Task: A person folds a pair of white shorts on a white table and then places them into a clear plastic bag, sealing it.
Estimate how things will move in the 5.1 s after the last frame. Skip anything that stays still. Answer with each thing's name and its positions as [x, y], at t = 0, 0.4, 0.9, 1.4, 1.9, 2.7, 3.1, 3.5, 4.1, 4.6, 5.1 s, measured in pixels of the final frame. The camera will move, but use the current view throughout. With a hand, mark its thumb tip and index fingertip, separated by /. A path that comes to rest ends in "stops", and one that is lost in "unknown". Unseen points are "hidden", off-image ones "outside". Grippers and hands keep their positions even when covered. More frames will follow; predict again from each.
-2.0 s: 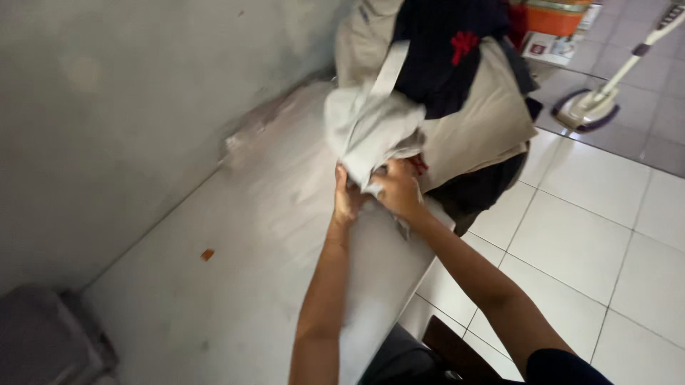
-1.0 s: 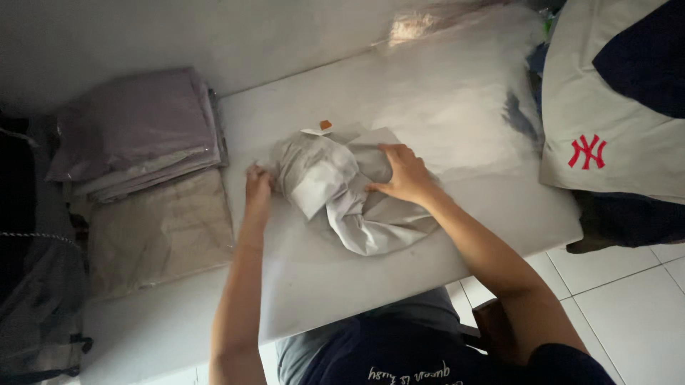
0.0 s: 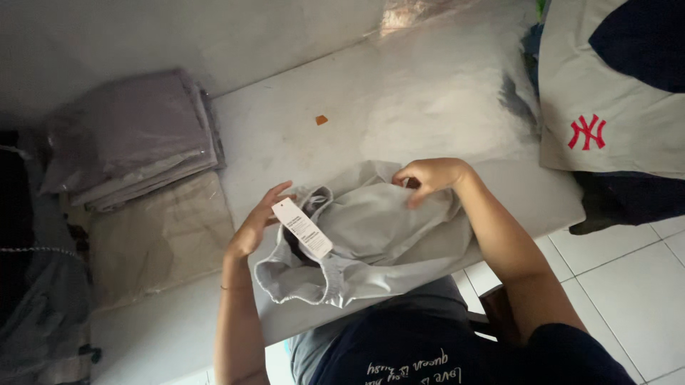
white shorts: [359, 235] [359, 217] [367, 219] [331, 180] [314, 196] [309, 216] [318, 211] [320, 190] [323, 186] [336, 193] [340, 196]
left hand: [282, 205]/[291, 181] [260, 202]/[229, 184] [319, 277]/[319, 248] [255, 192]/[233, 183] [218, 217]/[219, 208] [256, 203]/[211, 175] [255, 220]/[233, 197] [249, 203]/[222, 200] [238, 199]/[220, 192] [237, 255]/[216, 188] [245, 261]/[247, 221]
right hand: [408, 214]/[405, 192] [403, 147]/[414, 121] [430, 186]/[440, 165] [416, 134]/[420, 134] [404, 150]/[410, 137] [354, 187]/[352, 183] [389, 155]/[396, 152] [408, 133]/[425, 124] [429, 134]/[431, 131] [451, 207]/[470, 191] [457, 181]/[457, 162]

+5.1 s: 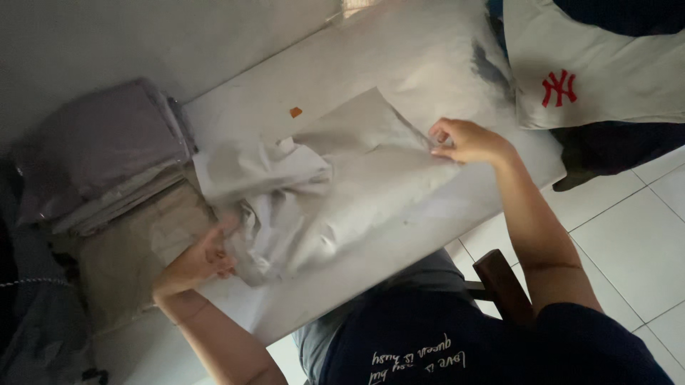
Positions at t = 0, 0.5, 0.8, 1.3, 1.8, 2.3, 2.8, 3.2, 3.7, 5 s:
white shorts: [321, 184] [316, 192] [317, 187] [317, 190] [307, 182] [330, 181] [328, 185] [334, 183] [333, 189] [334, 182]
left hand: [235, 262]/[232, 223] [238, 211]/[219, 210] [242, 223]/[218, 209] [244, 201]/[242, 189] [222, 197]/[212, 190] [237, 197]/[224, 204] [237, 201]/[235, 202] [238, 188]/[226, 199] [231, 206]/[228, 205] [215, 205]/[213, 196]
right hand: [435, 153]/[433, 135] [343, 155]/[332, 138] [335, 134]/[331, 114] [278, 167]/[279, 136] [388, 109]/[386, 105] [397, 135]/[417, 126] [416, 151]/[418, 143] [400, 123]/[409, 114] [430, 159]/[430, 152] [427, 109]/[423, 96]

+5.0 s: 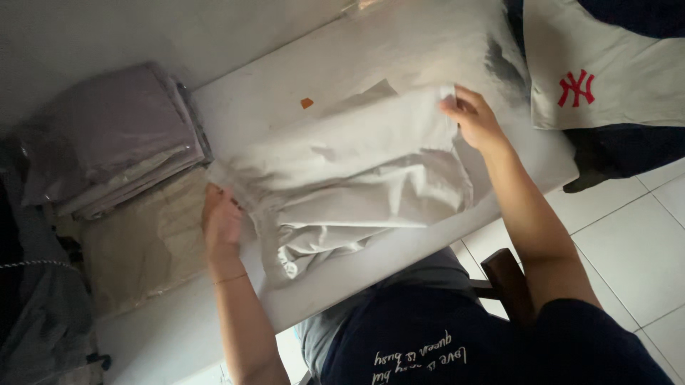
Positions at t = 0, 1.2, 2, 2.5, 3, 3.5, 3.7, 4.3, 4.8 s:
left hand: [223, 196]/[222, 187] [242, 174]/[226, 171] [240, 186]/[235, 171] [237, 171]/[233, 191] [239, 170]/[238, 183] [230, 175]/[229, 188] [244, 177]/[232, 181] [271, 252]/[260, 243] [270, 235]/[237, 206]
right hand: [443, 107]/[439, 94] [381, 101]/[384, 92] [378, 93]/[388, 91] [392, 103]/[400, 89] [383, 97]/[397, 79] [400, 98]/[407, 87] [396, 106]/[408, 84] [455, 167]/[459, 157] [455, 182]/[463, 164]

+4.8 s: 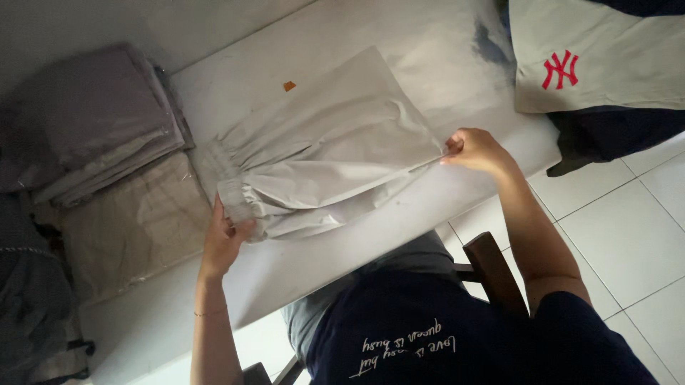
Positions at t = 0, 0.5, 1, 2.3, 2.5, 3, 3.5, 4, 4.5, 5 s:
left hand: [253, 221]/[219, 192] [259, 245]/[226, 205] [260, 233]/[246, 214] [290, 185]/[291, 179] [304, 160]/[289, 133] [310, 191]/[279, 136] [297, 154]/[273, 131] [326, 220]/[320, 182] [288, 252]/[289, 244] [238, 180]/[211, 174]
right hand: [440, 167]/[449, 149] [449, 168]/[450, 154] [438, 158]/[434, 155] [363, 146]/[361, 133] [302, 158]/[295, 132] [353, 104]/[363, 78] [310, 130]/[312, 109] [350, 102]/[357, 77] stops

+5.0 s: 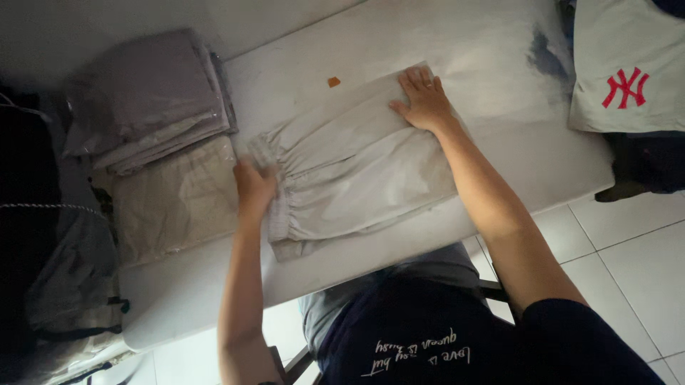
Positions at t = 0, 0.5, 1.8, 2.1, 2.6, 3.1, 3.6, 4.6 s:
left hand: [274, 167]/[250, 159] [288, 157]/[273, 147] [289, 175]/[276, 163] [294, 167]/[273, 151] [298, 164]/[287, 165] [279, 167]/[280, 161] [281, 150]/[263, 127] [295, 232]/[294, 228]
right hand: [391, 101]/[400, 75] [392, 101]/[401, 75] [393, 104]/[400, 79] [391, 102]/[400, 79] [392, 104]/[401, 79] [391, 100]/[398, 76] [391, 100]/[401, 73] [424, 148]/[425, 117]

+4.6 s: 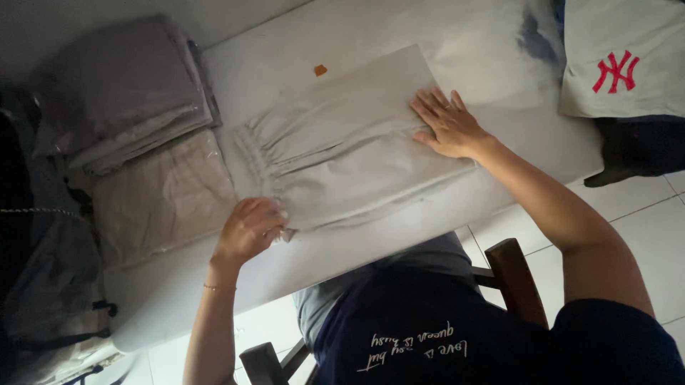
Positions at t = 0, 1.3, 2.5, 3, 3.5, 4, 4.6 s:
left hand: [284, 227]/[282, 223] [385, 221]/[371, 159] [351, 231]/[341, 185] [294, 243]/[305, 235] [314, 170]/[314, 158] [346, 102]/[336, 83] [299, 120]/[281, 113]
right hand: [413, 137]/[414, 105] [410, 176]/[416, 134] [452, 154]/[451, 116] [479, 177]/[475, 168] [416, 215]/[410, 207] [373, 218]/[370, 212] [437, 171]/[421, 157]

